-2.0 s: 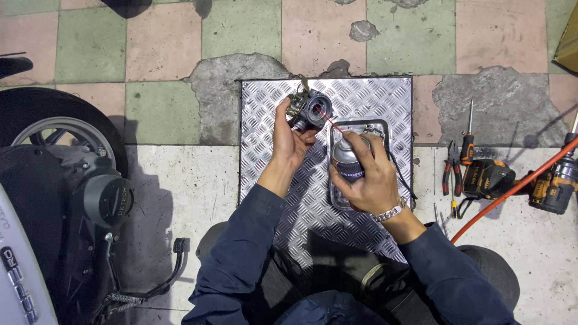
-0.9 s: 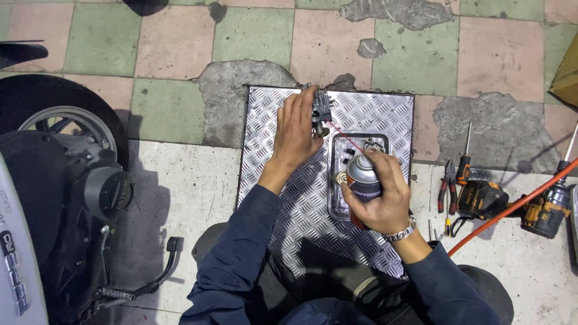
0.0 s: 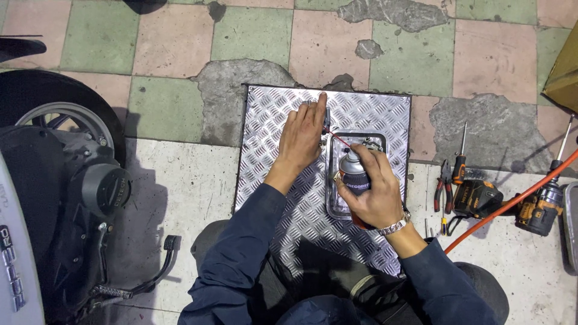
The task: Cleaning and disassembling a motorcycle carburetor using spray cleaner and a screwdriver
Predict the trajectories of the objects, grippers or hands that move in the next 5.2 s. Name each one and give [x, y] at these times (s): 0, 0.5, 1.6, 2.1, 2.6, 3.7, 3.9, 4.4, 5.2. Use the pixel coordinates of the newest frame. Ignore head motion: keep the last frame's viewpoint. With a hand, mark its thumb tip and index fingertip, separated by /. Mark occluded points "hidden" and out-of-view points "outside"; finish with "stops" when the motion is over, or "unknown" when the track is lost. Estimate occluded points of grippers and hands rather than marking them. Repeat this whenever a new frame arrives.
grey metal carburetor body: [325, 121] [326, 123] [323, 123] [323, 123] [305, 114] [302, 117] stops
spray cleaner can with red straw: [355, 181] [355, 181] [356, 182] [355, 182] [378, 182] [365, 186] stops
left hand: [312, 143]/[323, 93] [311, 146]/[325, 96] [307, 146]/[321, 96] [309, 146]/[321, 96] [313, 117]/[276, 102] [286, 109]/[298, 121] [289, 108]/[298, 120] stops
right hand: [339, 178]/[352, 144] [338, 179]/[352, 143] [339, 179]/[352, 143] [339, 180]/[352, 144] [357, 170]/[384, 129] [344, 176]/[368, 137] [345, 174]/[369, 136] stops

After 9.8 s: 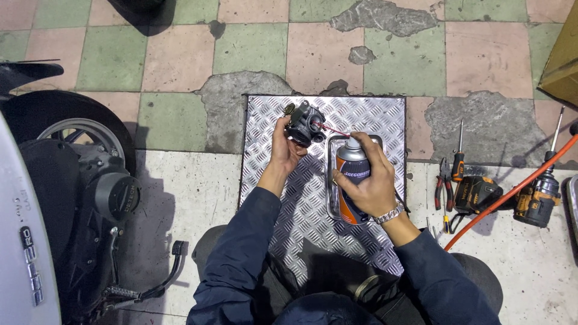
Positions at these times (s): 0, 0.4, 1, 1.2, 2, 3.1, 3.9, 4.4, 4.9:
grey metal carburetor body: [304, 124] [305, 124] [299, 127] [308, 127] [331, 138] [294, 120] [301, 125] stops
spray cleaner can with red straw: [353, 180] [353, 178] [381, 180] [378, 182] [378, 182] [363, 186] [364, 179] [365, 178] [358, 182]
left hand: [291, 117]/[300, 128] [291, 116]/[300, 127] [295, 141]/[279, 103] [306, 145]/[287, 106] [337, 167]/[311, 118] [304, 136]/[284, 108] [304, 141]/[294, 112] [303, 142]/[293, 112] [303, 146]/[292, 113]
right hand: [335, 171]/[355, 132] [334, 170]/[355, 132] [361, 171]/[392, 131] [355, 173]/[386, 132] [378, 163]/[398, 131] [344, 188]/[367, 151] [347, 175]/[372, 139] [349, 170]/[377, 132] [341, 178]/[363, 140]

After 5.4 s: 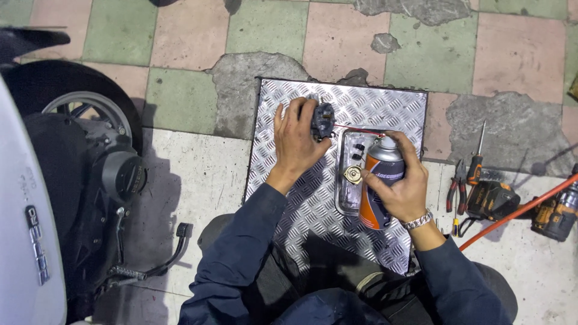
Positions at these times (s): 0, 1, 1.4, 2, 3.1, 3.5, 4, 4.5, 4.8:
grey metal carburetor body: [322, 121] [307, 105] [336, 109] [441, 168] [384, 202] [367, 197] stops
spray cleaner can with red straw: [381, 183] [309, 193] [294, 206] hidden [297, 205] stops
metal air blow gun: hidden hidden [422, 247] [434, 261] [443, 287] [441, 279] [524, 283] [531, 290] [534, 294]
orange air hose: [519, 211] [519, 211] [519, 211] [519, 211] [519, 211] [519, 211] [491, 296] [508, 280] [501, 245]
left hand: [323, 141]/[316, 103] [324, 117]/[297, 98] [350, 127]/[325, 98] [445, 194]/[439, 157] [385, 217]/[382, 187] [371, 212]/[361, 182] [438, 324]/[450, 305] [405, 255]/[403, 253] [402, 198]/[397, 184]
right hand: [363, 171]/[393, 132] [302, 203]/[313, 175] [289, 222]/[293, 188] [392, 263]/[393, 250] [439, 301]/[438, 304] [435, 299]/[426, 292] [517, 305]/[495, 291] unknown

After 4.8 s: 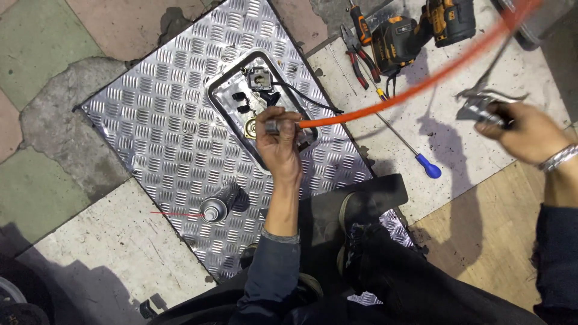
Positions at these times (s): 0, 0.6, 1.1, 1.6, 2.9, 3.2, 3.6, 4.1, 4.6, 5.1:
grey metal carburetor body: [285, 138] [285, 138] [285, 138] [285, 138] [285, 138] [285, 138] [285, 138] [286, 136] [297, 108] [258, 57]
metal air blow gun: [483, 107] [519, 92] [456, 96] [402, 81] outside outside outside [473, 159] [418, 141] [372, 42]
orange air hose: [415, 88] [250, 68] [176, 84] [172, 107] hidden hidden [419, 81] [384, 100] [423, 88] [401, 133]
left hand: [289, 122]/[277, 110] [170, 107]/[165, 105] [164, 170]/[142, 168] [179, 209]/[152, 207] outside/[574, 149] outside/[576, 160] outside [296, 156]/[273, 122] [305, 121]/[284, 91] [272, 77]/[249, 37]
right hand: [474, 128]/[483, 117] [528, 98]/[526, 94] [469, 94]/[461, 111] [416, 79]/[398, 77] outside outside unknown

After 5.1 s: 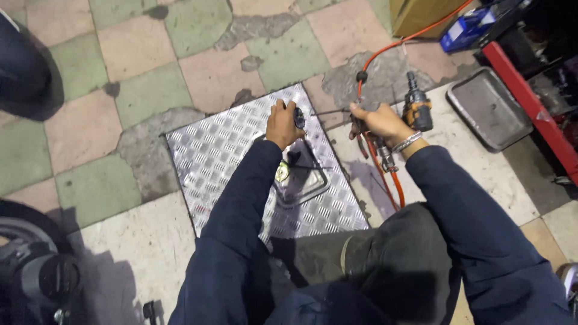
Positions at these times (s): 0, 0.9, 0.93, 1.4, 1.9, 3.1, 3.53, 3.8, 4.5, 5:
grey metal carburetor body: [298, 118] [289, 123] stops
metal air blow gun: [363, 113] [341, 114] [340, 113] [340, 113] [340, 112] [338, 114] [337, 116] [335, 120] [331, 116] [327, 118]
orange air hose: [375, 158] [370, 178] stops
left hand: [303, 134]/[294, 108] [293, 138]/[286, 113] stops
right hand: [350, 107]/[350, 118] [324, 108]/[328, 119] [324, 108]/[328, 119] [323, 108]/[327, 121] [323, 107]/[326, 120] [322, 110]/[326, 121] [322, 113]/[327, 124] [320, 117]/[324, 128] [317, 115]/[322, 124] [313, 116]/[318, 126]

